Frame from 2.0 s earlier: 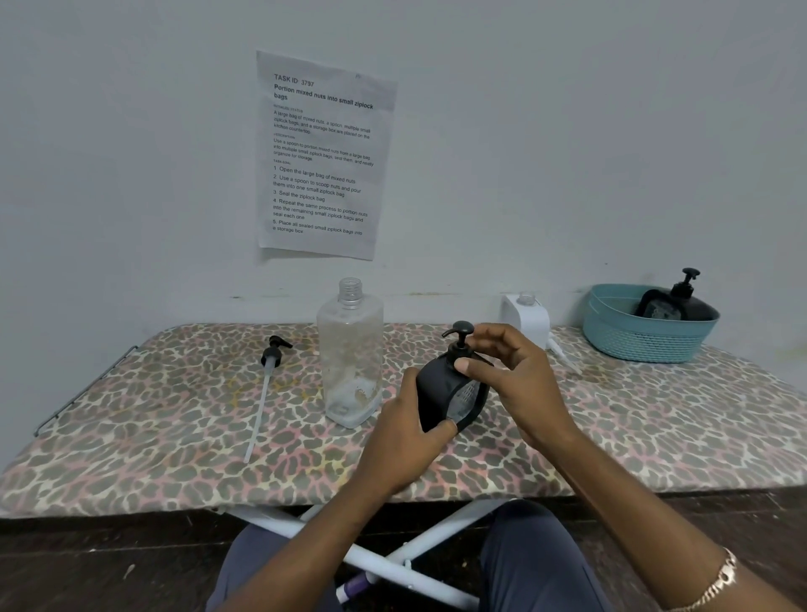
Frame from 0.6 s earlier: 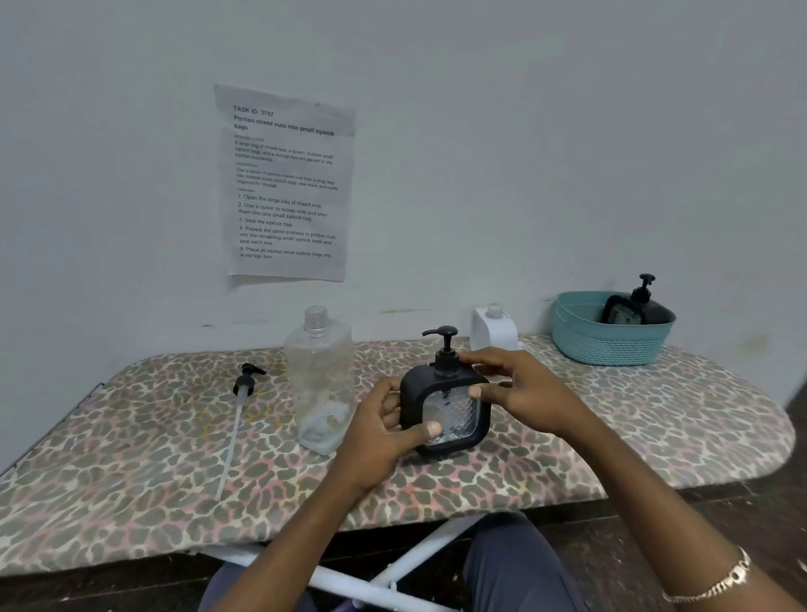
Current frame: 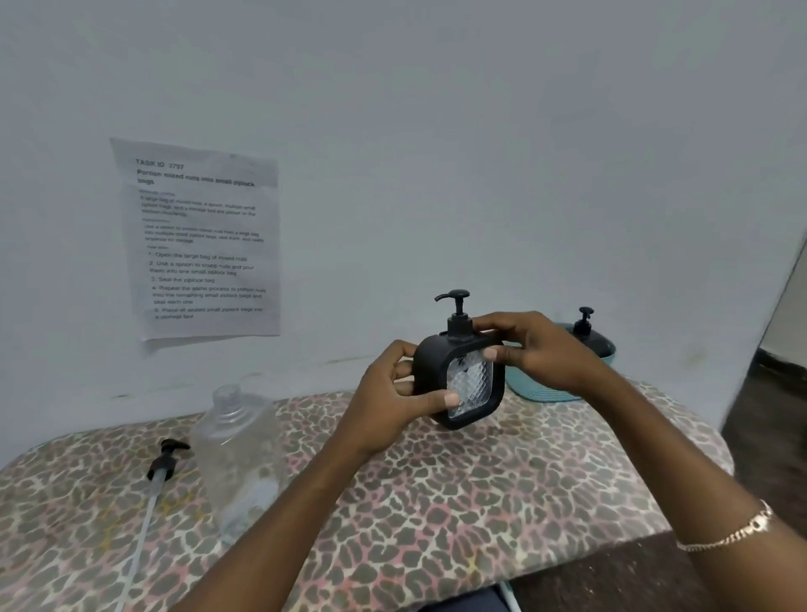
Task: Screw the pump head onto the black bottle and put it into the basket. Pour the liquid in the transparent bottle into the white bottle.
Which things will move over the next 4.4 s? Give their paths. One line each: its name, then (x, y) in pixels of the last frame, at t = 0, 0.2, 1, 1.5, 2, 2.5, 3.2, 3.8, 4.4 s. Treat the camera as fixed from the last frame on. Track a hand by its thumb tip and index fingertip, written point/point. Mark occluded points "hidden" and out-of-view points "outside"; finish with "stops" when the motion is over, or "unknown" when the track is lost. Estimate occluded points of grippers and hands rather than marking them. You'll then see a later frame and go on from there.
black pump bottle: (460, 377) (486, 344) (552, 306) (559, 332) (557, 335) (555, 339) (553, 346) stops
left hand: (451, 396)/(427, 363) (482, 356)/(456, 329) (580, 325)/(541, 303) (560, 351)/(553, 342) (553, 356)/(552, 358) (551, 352)/(547, 361) (539, 342)/(539, 331) (392, 405)/(390, 390) (254, 443)/(250, 428)
right hand: (484, 351)/(465, 327) (509, 320)/(491, 295) (536, 287)/(558, 299) (551, 325)/(575, 322) (563, 340)/(573, 346) (568, 348)/(570, 356) (552, 350)/(552, 333) (438, 393)/(463, 368) (425, 395)/(450, 382)

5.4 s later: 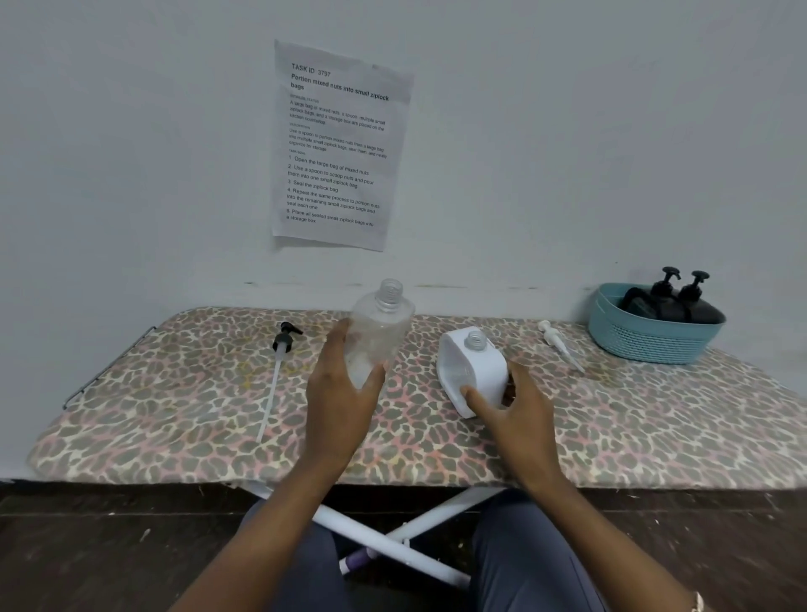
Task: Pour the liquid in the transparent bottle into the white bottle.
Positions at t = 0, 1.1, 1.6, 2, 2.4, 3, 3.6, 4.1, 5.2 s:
white bottle: (472, 371) (459, 382) stops
left hand: (382, 364)/(350, 320) (365, 376)/(380, 322) (360, 374)/(386, 319) (354, 374)/(387, 319) (350, 375)/(388, 316) stops
right hand: (467, 388)/(490, 359) (458, 417)/(477, 386) (455, 412)/(474, 374) stops

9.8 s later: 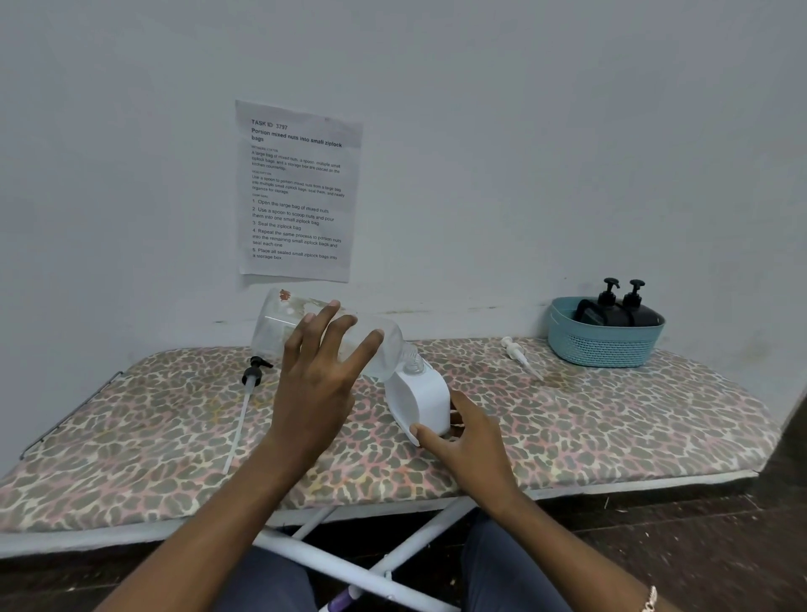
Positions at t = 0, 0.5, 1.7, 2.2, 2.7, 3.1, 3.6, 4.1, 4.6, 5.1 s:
transparent bottle: (332, 337) (334, 333) (343, 322) (353, 317) (363, 307) (376, 298) (390, 289) (401, 287) (391, 290) (336, 344)
left hand: (316, 371)/(360, 329) (316, 369)/(362, 327) (321, 348)/(373, 321) (334, 338)/(384, 319) (351, 323)/(393, 316) (369, 308)/(406, 314) (393, 306)/(419, 313) (398, 311)/(425, 316) (396, 308)/(414, 315) (326, 371)/(356, 321)

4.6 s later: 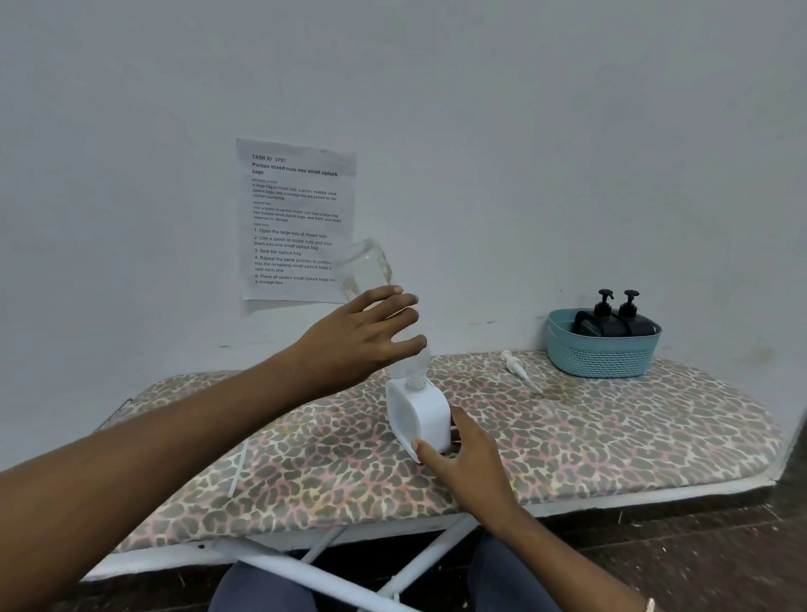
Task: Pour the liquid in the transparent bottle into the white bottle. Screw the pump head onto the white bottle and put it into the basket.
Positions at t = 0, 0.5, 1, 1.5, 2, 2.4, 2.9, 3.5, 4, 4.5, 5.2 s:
transparent bottle: (385, 312) (335, 365) (317, 376) (324, 385) stops
white pump head: (517, 368) (517, 368) (517, 368) (517, 368) (517, 368) (517, 368) (517, 368) (509, 361) (503, 357) (459, 328) (415, 333)
left hand: (389, 329)/(409, 334) (327, 392)/(354, 342) (331, 379)/(289, 355) (344, 402)/(304, 373) (357, 390)/(309, 360) (429, 415)/(400, 383) (436, 427)/(393, 381) (414, 423)/(387, 393) (415, 424)/(389, 395) (420, 426)/(396, 401) (425, 428)/(405, 399)
right hand: (417, 438)/(430, 407) (418, 440)/(432, 407) (418, 440)/(432, 405) (417, 440)/(432, 406) (414, 439)/(430, 405) (418, 440)/(430, 425) (438, 457)/(423, 422) (475, 377)/(476, 369) (514, 369)/(521, 360) (461, 326)/(461, 331) (425, 341)/(419, 331)

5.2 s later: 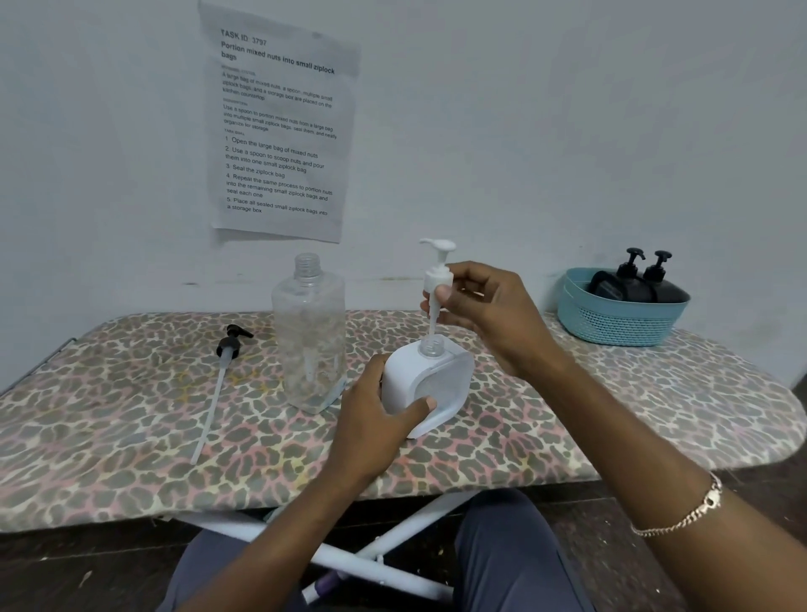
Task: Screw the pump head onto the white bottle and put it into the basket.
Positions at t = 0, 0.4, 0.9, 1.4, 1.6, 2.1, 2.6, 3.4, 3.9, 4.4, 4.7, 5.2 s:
white pump head: (438, 281) (432, 321) (434, 331) stops
right hand: (441, 293)/(433, 280) (435, 337)/(431, 321) (423, 353)/(442, 343) (437, 352)/(432, 326) (415, 348)/(439, 338) (430, 350)/(422, 332) (414, 348)/(422, 329) (418, 354)/(429, 341) (418, 351)/(442, 345) (418, 347)/(442, 352) (418, 347)/(441, 354) (418, 349)/(428, 336)

